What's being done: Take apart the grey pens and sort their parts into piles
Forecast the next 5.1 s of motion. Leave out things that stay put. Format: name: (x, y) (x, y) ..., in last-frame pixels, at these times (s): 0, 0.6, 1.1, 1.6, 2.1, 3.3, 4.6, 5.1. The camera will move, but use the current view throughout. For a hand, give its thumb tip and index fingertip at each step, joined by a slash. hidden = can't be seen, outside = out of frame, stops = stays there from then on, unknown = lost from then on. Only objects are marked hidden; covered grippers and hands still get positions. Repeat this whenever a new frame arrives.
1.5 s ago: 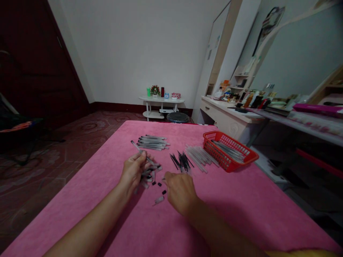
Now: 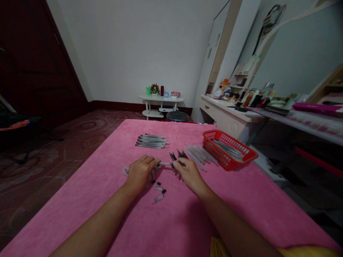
grey pen (barrel): (161, 163) (161, 165) (161, 165) (161, 165) (159, 165) (142, 151) (196, 157) hidden
left hand: (152, 166)/(160, 163) (151, 167)/(160, 163) (153, 167)/(160, 163) (153, 167)/(160, 164) (151, 167)/(159, 164) (138, 157)/(144, 151) (158, 160)/(161, 155) (155, 161)/(160, 158)
right hand: (173, 163)/(173, 169) (172, 166)/(172, 166) (172, 167)/(172, 169) (172, 166)/(172, 169) (178, 168)/(174, 167) (190, 159)/(191, 164) (199, 150)/(196, 148) (204, 155)/(204, 153)

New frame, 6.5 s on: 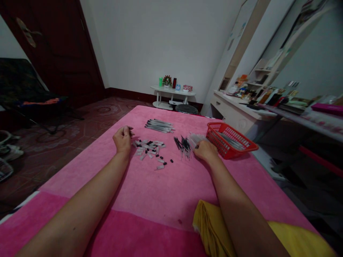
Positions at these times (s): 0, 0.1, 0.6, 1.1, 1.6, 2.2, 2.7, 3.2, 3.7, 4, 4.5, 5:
grey pen (barrel): hidden hidden hidden (160, 128) (164, 132) (157, 131) (157, 132) (151, 133) (162, 137) (164, 141) stops
clear pen cap: hidden hidden hidden hidden hidden (163, 145) (163, 144) (160, 159) hidden hidden hidden hidden
left hand: (127, 127)/(133, 129) (127, 127)/(133, 129) (131, 127)/(137, 129) (137, 128)/(142, 131) (145, 128)/(150, 133) (161, 135)/(162, 135) (162, 135)/(162, 136) (157, 132)/(157, 136) (153, 140)/(158, 137) (153, 142)/(159, 140) stops
right hand: (196, 150)/(198, 149) (199, 148)/(200, 148) (194, 139)/(194, 139) (167, 131)/(168, 128) (169, 135)/(170, 136) (161, 143)/(162, 151) (160, 146)/(162, 151) (161, 154)/(161, 158) (174, 136)/(172, 143) (173, 140)/(174, 147) (172, 144)/(173, 141) (174, 142)/(173, 147)

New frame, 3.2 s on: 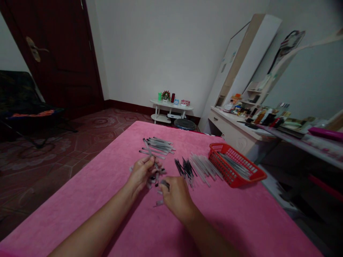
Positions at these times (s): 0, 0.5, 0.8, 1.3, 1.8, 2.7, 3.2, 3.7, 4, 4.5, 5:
grey pen (barrel): (151, 159) (162, 163) (164, 167) (164, 168) (164, 168) (164, 168) (157, 161) (166, 167) (169, 161) (132, 151) (146, 157)
thin black pen refill: hidden hidden hidden hidden hidden hidden hidden hidden hidden (178, 165) (190, 171)
left hand: (158, 158)/(158, 161) (152, 166)/(158, 162) (152, 168)/(159, 165) (150, 169)/(158, 165) (150, 169)/(158, 165) (150, 170)/(158, 166) (149, 164)/(153, 161) (157, 168)/(162, 164) (160, 163)/(154, 148) (138, 149)/(139, 152) (151, 156)/(151, 158)
right hand: (162, 185)/(162, 190) (176, 163)/(174, 171) (175, 167)/(175, 174) (174, 171)/(174, 167) (175, 169)/(175, 174) (174, 170)/(173, 172) (171, 176)/(169, 173) (173, 168)/(173, 168) (176, 168)/(176, 168) (181, 170)/(179, 176) (193, 168)/(194, 172)

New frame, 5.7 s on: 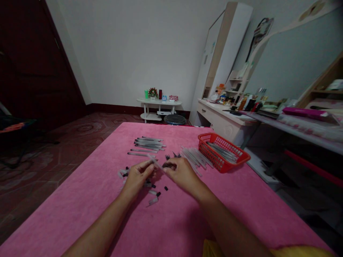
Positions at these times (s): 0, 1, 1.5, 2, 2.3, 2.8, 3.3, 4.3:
grey pen (barrel): (158, 166) (161, 158) (163, 156) hidden hidden hidden hidden hidden
grey pen (barrel): (141, 155) (141, 155) (143, 146) (138, 162) (139, 161) (139, 162) (142, 162) (136, 154)
clear pen cap: hidden hidden hidden (154, 171) (154, 170) (154, 170) (157, 169) (153, 188)
left hand: (155, 165)/(157, 161) (146, 164)/(150, 168) (142, 160)/(142, 157) (148, 161)/(148, 165) (148, 161)/(148, 165) (149, 161)/(149, 164) (148, 162)/(148, 162) (141, 157)/(145, 156)
right hand: (164, 168)/(161, 169) (155, 157)/(153, 155) (154, 156)/(152, 153) (179, 153)/(175, 152) (185, 154)/(182, 154) (194, 153)/(194, 155) (159, 162)/(157, 171) (153, 189)/(156, 185)

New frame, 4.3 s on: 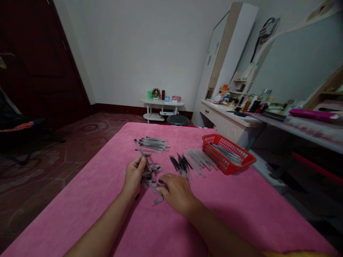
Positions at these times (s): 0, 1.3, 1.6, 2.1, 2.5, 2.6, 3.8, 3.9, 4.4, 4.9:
grey pen (barrel): (143, 154) (161, 169) (162, 169) (162, 168) (162, 169) (162, 169) (154, 164) (154, 164) (162, 167) (156, 166)
left hand: (148, 157)/(150, 156) (152, 171)/(159, 168) (152, 171)/(159, 168) (151, 170)/(158, 168) (152, 171)/(159, 168) (152, 170)/(159, 167) (146, 168)/(153, 165) (147, 168)/(154, 164) (152, 165)/(156, 154) (152, 161)/(154, 165)
right hand: (158, 188)/(161, 185) (173, 170)/(173, 171) (173, 170)/(172, 172) (174, 167)/(174, 174) (174, 169)/(173, 174) (173, 171)/(172, 171) (173, 173)/(171, 172) (166, 182)/(163, 178) (172, 169)/(174, 170) (164, 177)/(165, 183)

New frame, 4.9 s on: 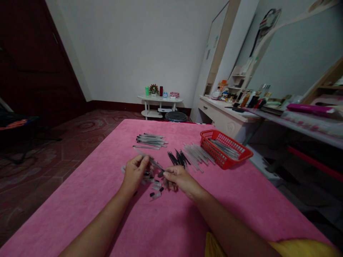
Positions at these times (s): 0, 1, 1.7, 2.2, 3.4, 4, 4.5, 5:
grey pen (barrel): (153, 162) (158, 160) (199, 155) hidden hidden hidden hidden hidden
grey pen (barrel): (146, 147) (146, 147) (146, 147) (146, 147) (151, 139) (148, 156) (146, 150) (159, 162)
clear pen cap: hidden hidden hidden hidden hidden (155, 169) (150, 187) hidden
left hand: (149, 157)/(152, 161) (158, 161)/(159, 158) (159, 163)/(160, 162) (159, 163)/(160, 163) (151, 157)/(153, 155) (154, 159)/(153, 159) (149, 158)/(149, 154) (149, 166)/(155, 162)
right hand: (162, 173)/(163, 179) (169, 168)/(165, 164) (200, 154)/(201, 154) (185, 167)/(186, 167) (158, 149)/(156, 151) (154, 167)/(157, 179) (149, 183)/(150, 177) (170, 158)/(172, 167)

